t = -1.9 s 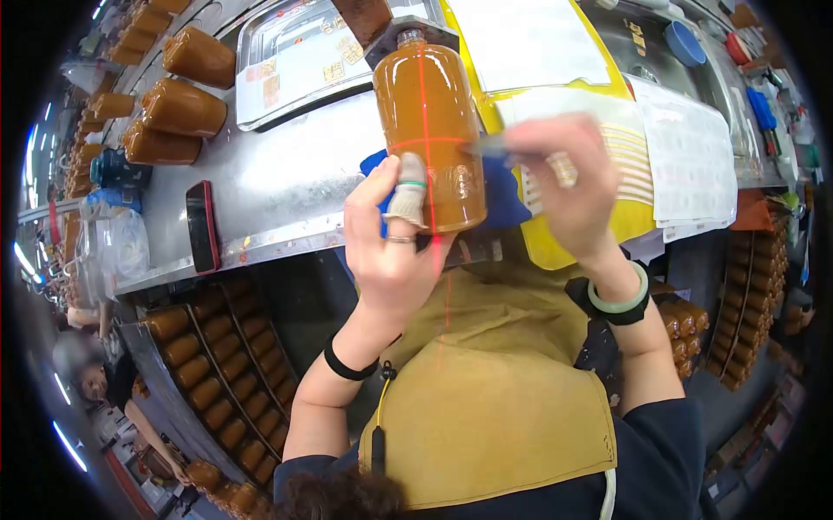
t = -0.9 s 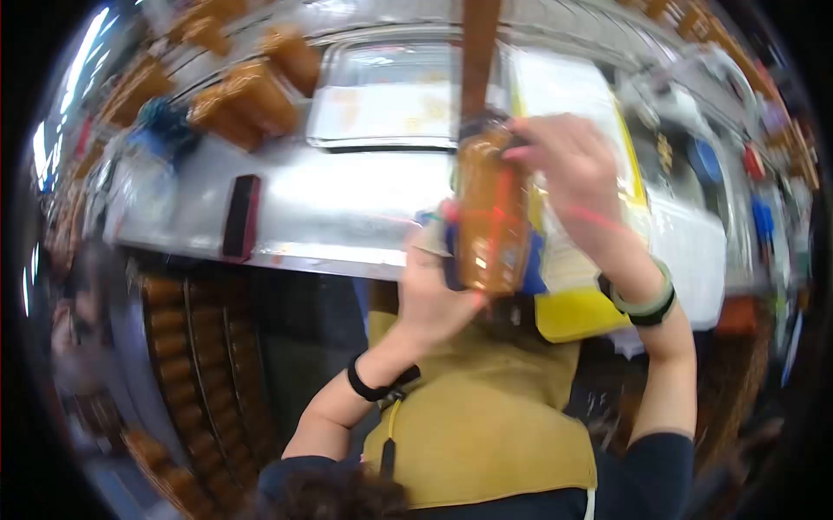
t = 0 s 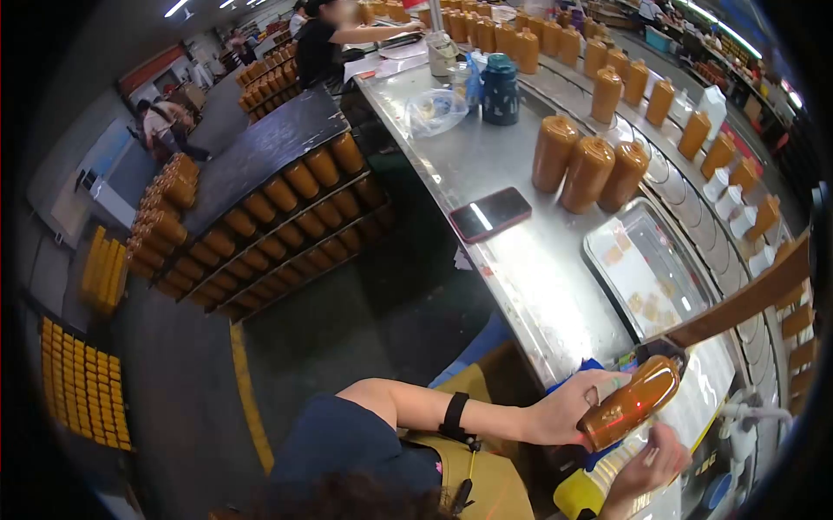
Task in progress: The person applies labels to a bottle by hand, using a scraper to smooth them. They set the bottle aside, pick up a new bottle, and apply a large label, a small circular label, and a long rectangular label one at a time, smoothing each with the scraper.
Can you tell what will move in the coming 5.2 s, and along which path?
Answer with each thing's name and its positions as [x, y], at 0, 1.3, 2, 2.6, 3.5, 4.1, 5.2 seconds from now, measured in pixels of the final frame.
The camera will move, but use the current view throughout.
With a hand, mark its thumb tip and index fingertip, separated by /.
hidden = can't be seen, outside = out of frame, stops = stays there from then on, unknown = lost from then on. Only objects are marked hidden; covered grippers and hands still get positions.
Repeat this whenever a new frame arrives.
amber ceramic bottle: [633, 400] [640, 399] [644, 406] [644, 407] [644, 406] [643, 405] [678, 425]
translucent white cover sheet: outside outside outside outside outside [680, 515] hidden
right hand: [644, 440]/[646, 432] [669, 445]/[668, 445] outside outside outside outside unknown

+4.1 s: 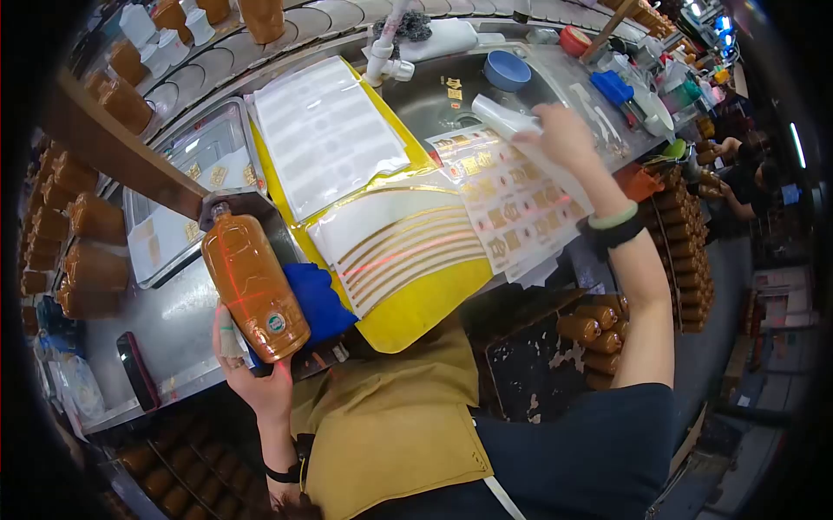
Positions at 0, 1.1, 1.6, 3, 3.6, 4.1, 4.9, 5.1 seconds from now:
amber ceramic bottle: [254, 285] [241, 282] [241, 282] [238, 292] [224, 293] [231, 288] stops
dark flat scraper: hidden hidden hidden hidden [267, 242] [256, 223] [283, 241] [280, 251]
translucent white cover sheet: [518, 130] [605, 145] [632, 239] hidden hidden hidden hidden hidden
long clear decal with gold characters: hidden [556, 131] [373, 134] hidden [237, 290] [238, 272] stops
left hand: [284, 338]/[224, 307] [541, 161]/[527, 95] [352, 106]/[339, 70] [297, 342]/[218, 305] [282, 343]/[203, 288] [244, 298]/[210, 255] [222, 273]/[211, 243] [223, 273]/[211, 242]
right hand: [532, 122]/[549, 117] [672, 166]/[665, 156] [666, 253]/[669, 245] [429, 109]/[441, 107] [244, 260]/[235, 251] [226, 243]/[229, 239] [246, 246]/[248, 211] [244, 266]/[247, 213]

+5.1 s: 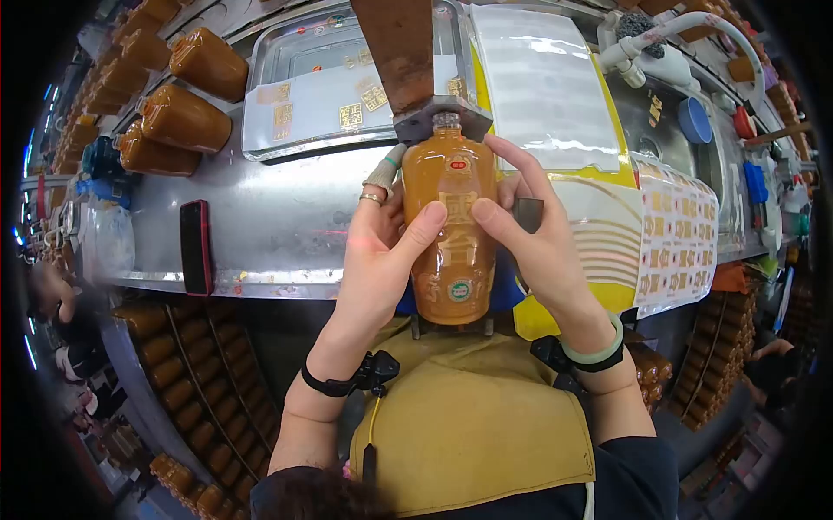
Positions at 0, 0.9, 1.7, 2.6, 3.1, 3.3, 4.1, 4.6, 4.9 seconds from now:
dark flat scraper: [527, 214] [527, 212] [527, 102] [533, 138] [512, 153] [520, 163] [518, 198] [518, 221] [519, 224]
right hand: [474, 210]/[488, 145] [472, 208]/[487, 146] [537, 106]/[528, 62] [511, 105]/[495, 86] [462, 158]/[474, 141] [474, 162]/[476, 133] [466, 205]/[480, 146] [465, 253]/[491, 152] [467, 255]/[491, 154]

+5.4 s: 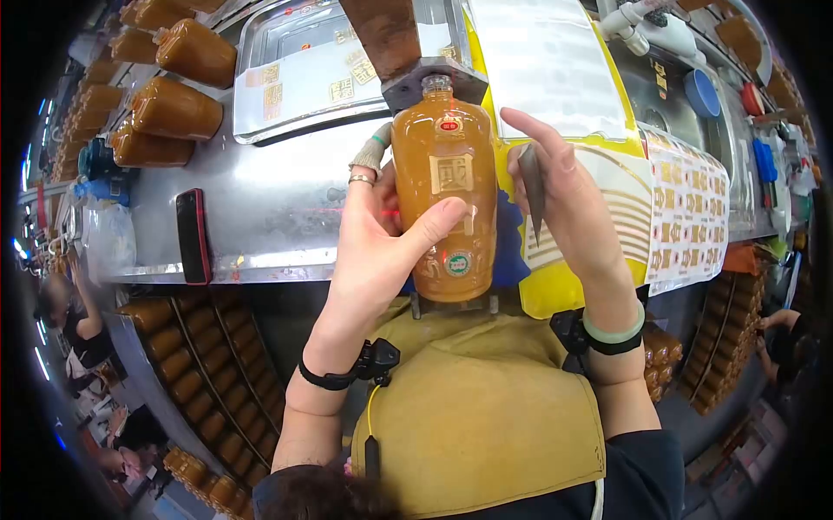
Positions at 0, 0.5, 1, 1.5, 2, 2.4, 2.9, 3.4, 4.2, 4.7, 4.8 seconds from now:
amber ceramic bottle: [446, 194] [444, 199] [445, 201] [450, 202] [449, 203] [448, 198] [440, 160] [433, 224] [438, 220] [445, 196] [444, 201]
dark flat scraper: [532, 186] [508, 134] [451, 208] [520, 167] [558, 155] [561, 153] [505, 145] [424, 138] [479, 138] [442, 167] [434, 172]
long clear decal with gold characters: [452, 177] [450, 179] [451, 175] [454, 178] [451, 180] [450, 176] [446, 150] [444, 223] [431, 194] [422, 176] [429, 178]
left hand: [465, 202]/[406, 128] [441, 214]/[393, 134] [387, 187]/[396, 144] [448, 214]/[410, 145] [478, 280]/[470, 179] [450, 240]/[454, 136] [282, 244]/[320, 111] [479, 293]/[388, 194] [469, 293]/[397, 209] [450, 284]/[374, 197] [459, 285]/[386, 204]
right hand: [558, 148]/[505, 119] [534, 146]/[521, 100] [492, 243]/[473, 226] [524, 170]/[544, 136] [564, 158]/[582, 128] [572, 149]/[584, 113] [422, 252]/[399, 242] [447, 158]/[422, 129] [486, 159]/[458, 152] [455, 283]/[427, 288] [467, 200]/[443, 183]

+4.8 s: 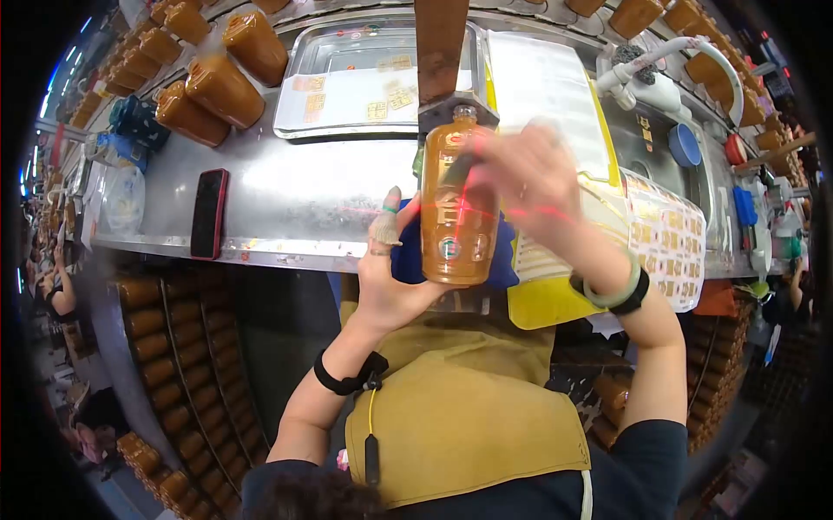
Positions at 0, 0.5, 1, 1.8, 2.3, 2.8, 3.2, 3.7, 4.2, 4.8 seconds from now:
dark flat scraper: [461, 169] [453, 176] [463, 208] [477, 258] [467, 270] [561, 189] [550, 261] [533, 213] [515, 169] [521, 177]
long clear decal with gold characters: [452, 179] [477, 173] [466, 182] [463, 178] hidden hidden hidden hidden hidden hidden
small square gold decal: hidden hidden hidden hidden hidden hidden hidden [376, 107] [454, 180] [459, 183]
left hand: [461, 278]/[411, 200] [458, 274]/[414, 203] [455, 270]/[403, 198] [455, 267]/[411, 201] [457, 277]/[418, 213] [384, 137]/[375, 92] [392, 86]/[392, 77] [358, 120]/[352, 96] [441, 204]/[412, 170] [460, 211]/[433, 160]
right hand: [481, 195]/[467, 174] [478, 194]/[456, 177] [474, 247]/[454, 237] [500, 267]/[488, 255] [492, 250]/[489, 240] [558, 181]/[566, 154] [496, 253]/[529, 248] [462, 279]/[454, 259] [466, 178]/[491, 136] [467, 180]/[491, 133]

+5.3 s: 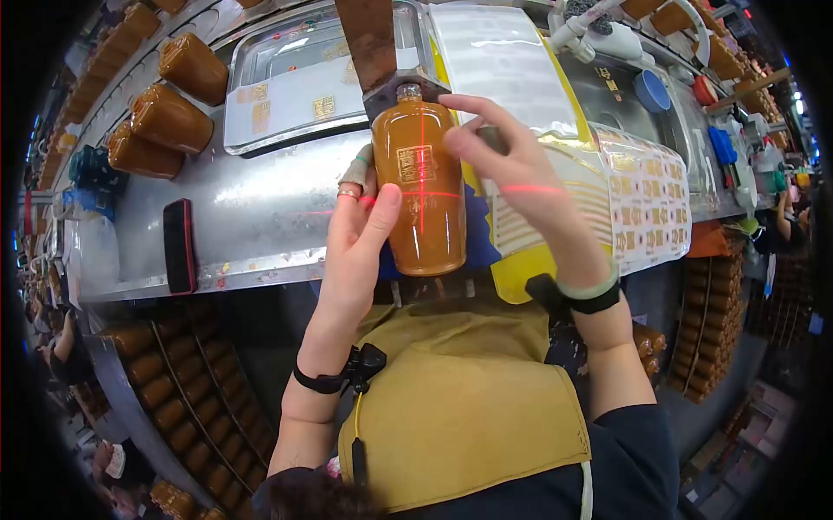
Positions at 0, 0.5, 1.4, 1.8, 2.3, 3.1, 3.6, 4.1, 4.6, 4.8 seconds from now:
translucent white cover sheet: [498, 68] [499, 69] [500, 3] [755, 227] hidden hidden hidden hidden hidden hidden
left hand: [393, 187]/[383, 148] [385, 186]/[378, 154] [371, 184]/[374, 154] [376, 185]/[383, 155] [377, 185]/[384, 155] [431, 209]/[391, 153] [333, 175]/[359, 154] [427, 203]/[387, 147] [402, 187]/[385, 149] [396, 184]/[383, 147]
right hand: [450, 140]/[456, 108] [500, 137]/[493, 130] [557, 28]/[554, 17] [757, 263]/[762, 261] [699, 205]/[701, 197] [415, 149]/[433, 106] [427, 137]/[436, 107] [419, 148]/[434, 103] stops

